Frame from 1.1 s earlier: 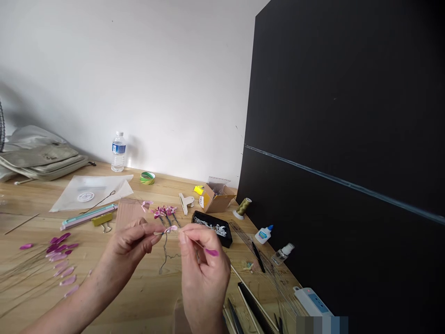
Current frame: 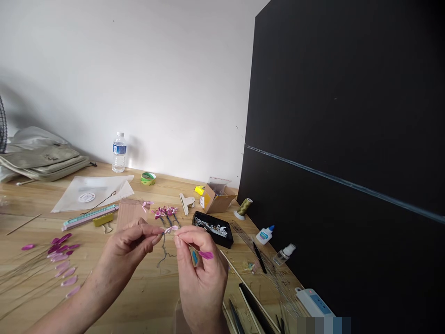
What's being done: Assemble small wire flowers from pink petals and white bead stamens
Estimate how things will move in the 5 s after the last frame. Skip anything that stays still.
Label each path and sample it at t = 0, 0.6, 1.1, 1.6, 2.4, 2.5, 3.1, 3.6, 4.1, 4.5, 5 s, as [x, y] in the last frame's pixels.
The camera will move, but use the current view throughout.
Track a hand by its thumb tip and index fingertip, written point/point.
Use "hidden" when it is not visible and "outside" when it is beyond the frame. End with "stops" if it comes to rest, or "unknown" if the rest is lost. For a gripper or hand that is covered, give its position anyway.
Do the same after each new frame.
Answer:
small pink wire flower with white bead: [169, 230] [168, 232] [167, 228] [169, 229] [169, 230] [169, 230] [165, 225] [159, 228] [157, 231] [156, 231] [162, 234]
magenta petal on thin wire: [207, 255] [195, 260] [197, 249] [205, 257] [206, 253] [206, 254] [215, 253] [216, 237] [210, 256] [213, 247] [210, 233]
left hand: [160, 237]/[166, 237] [160, 236]/[165, 238] [162, 233]/[162, 239] [162, 233]/[161, 238] [161, 234]/[160, 241] [162, 234]/[160, 242] [160, 230]/[159, 236] [158, 240]/[159, 237] [156, 247]/[155, 244] [156, 246]/[157, 242] [161, 248]/[161, 247]
right hand: [181, 237]/[178, 245] [182, 240]/[173, 248] [181, 237]/[179, 244] [182, 238]/[177, 246] [180, 237]/[177, 245] [180, 238]/[178, 245] [183, 238]/[184, 244] [180, 232]/[186, 236] [175, 238]/[179, 247] [180, 235]/[185, 242] [183, 229]/[187, 234]

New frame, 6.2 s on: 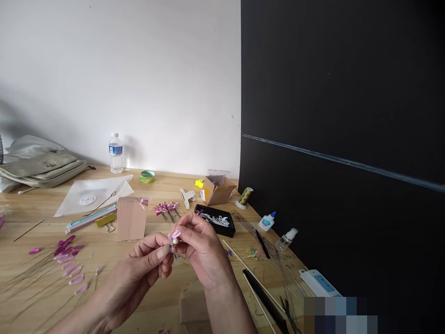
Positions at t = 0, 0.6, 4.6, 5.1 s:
small pink wire flower with white bead: [175, 239] [166, 229] [141, 239] [140, 213]
magenta petal on thin wire: [200, 213] [204, 213] [126, 233] [132, 208]
left hand: [169, 246]/[170, 252] [164, 240]/[166, 231] [139, 250]/[138, 248] [137, 226]/[138, 228]

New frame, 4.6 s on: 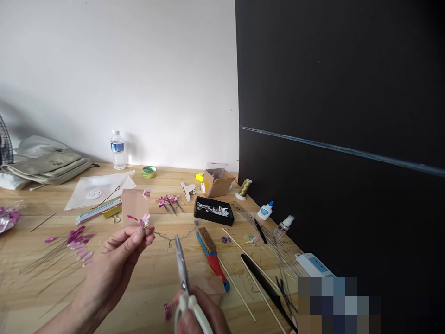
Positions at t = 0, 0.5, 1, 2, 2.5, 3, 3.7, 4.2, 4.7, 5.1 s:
small pink wire flower with white bead: [145, 223] [144, 201] [163, 214] [143, 199] [148, 207] [149, 210] [156, 213] [160, 216] [160, 219] [161, 220]
magenta petal on thin wire: [131, 217] [136, 197] [158, 208] [215, 174] hidden hidden hidden [182, 201] [175, 209] [175, 209]
left hand: [144, 231]/[142, 231] [141, 213]/[142, 213] [159, 223]/[159, 229] [146, 210]/[146, 211] [148, 215]/[148, 218] [150, 220]/[153, 215] [155, 222]/[155, 224] [158, 223]/[156, 231] stops

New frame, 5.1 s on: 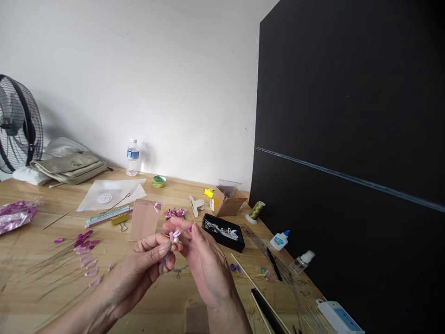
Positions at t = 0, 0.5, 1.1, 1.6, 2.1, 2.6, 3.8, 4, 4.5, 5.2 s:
small pink wire flower with white bead: [175, 238] [177, 242] [177, 241] [172, 232] [169, 232] [170, 230] [180, 241] stops
magenta petal on thin wire: [191, 229] [188, 233] [180, 236] [170, 226] [169, 225] [170, 224] [180, 236] stops
left hand: [171, 245]/[170, 251] [173, 246]/[174, 256] [173, 246]/[171, 260] [169, 241]/[168, 252] [166, 239]/[166, 246] [167, 239]/[168, 244] [173, 245]/[170, 263] [173, 245]/[171, 260] [174, 245]/[173, 263] [175, 246]/[177, 260]
right hand: [195, 223]/[174, 221] [184, 230]/[164, 229] [185, 232]/[170, 235] [171, 248]/[172, 256] [159, 257]/[156, 268] [159, 249]/[155, 265] [182, 233]/[182, 240] [182, 233]/[182, 240] [182, 233]/[182, 244] [183, 233]/[181, 241]

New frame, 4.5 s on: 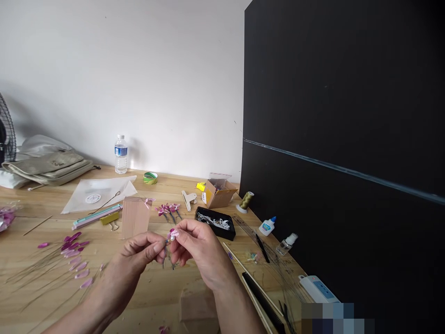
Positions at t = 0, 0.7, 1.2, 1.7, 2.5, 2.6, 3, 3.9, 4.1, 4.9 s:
left hand: [165, 240]/[165, 257] [166, 240]/[169, 254] [166, 243]/[170, 259] [167, 246]/[168, 255] [169, 248]/[171, 254] [169, 247]/[170, 254] [165, 243]/[167, 250] [165, 240]/[164, 249] [162, 241]/[163, 243] [166, 244]/[169, 250]
right hand: [173, 228]/[173, 238] [173, 228]/[172, 235] [170, 231]/[172, 237] [176, 230]/[174, 233] [175, 236]/[174, 242] [174, 237]/[172, 243] [171, 246]/[170, 235] [173, 251]/[173, 266] [176, 251]/[170, 266] [182, 243]/[181, 236]

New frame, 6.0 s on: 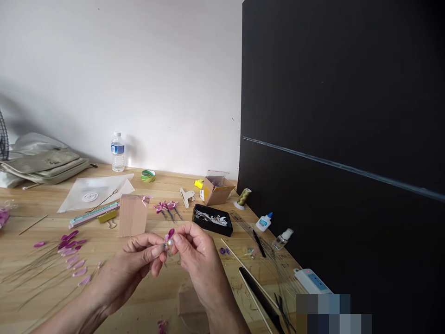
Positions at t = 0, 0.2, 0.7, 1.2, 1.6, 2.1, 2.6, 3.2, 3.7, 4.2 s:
left hand: [164, 246]/[165, 251] [163, 244]/[164, 248] [165, 246]/[165, 247] [166, 246]/[165, 248] [165, 249]/[165, 246] [166, 244]/[166, 250] [167, 243]/[167, 255] [166, 245]/[169, 255] [169, 248]/[169, 262] [169, 246]/[169, 258]
right hand: [174, 233]/[174, 241] [174, 234]/[174, 244] [174, 235]/[177, 242] [171, 240]/[171, 242] [173, 243]/[170, 248] [172, 241]/[169, 246] [171, 240]/[169, 247] [172, 239]/[171, 245] [174, 242]/[171, 246] [174, 244]/[172, 246]

